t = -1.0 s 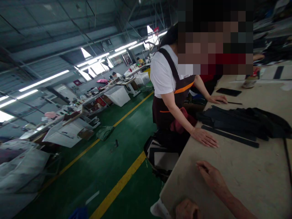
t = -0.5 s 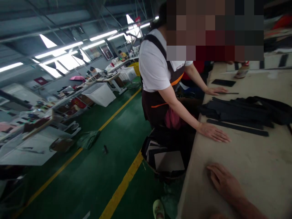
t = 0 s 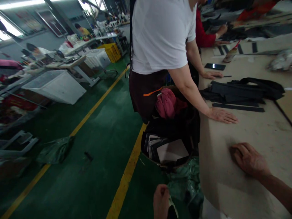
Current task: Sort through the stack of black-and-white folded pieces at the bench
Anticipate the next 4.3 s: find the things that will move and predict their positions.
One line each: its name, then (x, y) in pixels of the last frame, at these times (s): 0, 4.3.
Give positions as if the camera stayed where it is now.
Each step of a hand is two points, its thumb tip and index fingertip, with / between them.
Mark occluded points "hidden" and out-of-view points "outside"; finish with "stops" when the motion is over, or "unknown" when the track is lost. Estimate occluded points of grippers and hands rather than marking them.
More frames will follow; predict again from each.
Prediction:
stack of black-and-white folded pieces: (170, 151) (163, 153)
left hand: (177, 185)/(178, 187) (164, 157)/(164, 149)
right hand: (235, 151)/(233, 148) (173, 138)/(174, 137)

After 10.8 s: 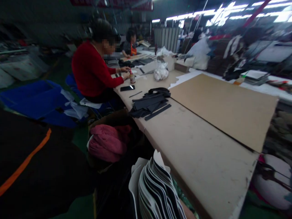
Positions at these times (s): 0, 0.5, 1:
stack of black-and-white folded pieces: hidden (286, 148) (231, 138)

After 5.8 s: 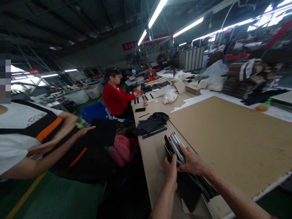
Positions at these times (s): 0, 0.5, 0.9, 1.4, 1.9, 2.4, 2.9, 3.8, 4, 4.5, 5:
stack of black-and-white folded pieces: (186, 170) (191, 167) (190, 163) (188, 164) (182, 165) (182, 165) (189, 162) (183, 161) stops
left hand: (174, 155)/(171, 156) (179, 161)/(174, 153) unknown
right hand: (180, 169)/(180, 145) (188, 165)/(182, 142) (193, 165)/(182, 141) (189, 163)/(183, 142) (185, 161)/(179, 140) (177, 161)/(174, 141) (192, 153)/(184, 151) (188, 152)/(182, 156) (186, 150)/(183, 156) (185, 149)/(182, 154) (184, 151)/(181, 154)

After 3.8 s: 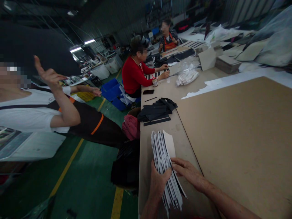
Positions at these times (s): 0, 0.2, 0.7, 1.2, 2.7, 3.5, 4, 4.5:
right hand: (172, 164)/(168, 161) (172, 160)/(171, 159) (171, 159)/(170, 158) (170, 159)/(169, 158) (169, 159)/(168, 156) (172, 158)/(169, 152) (168, 162)/(167, 161) (168, 163)/(168, 161)

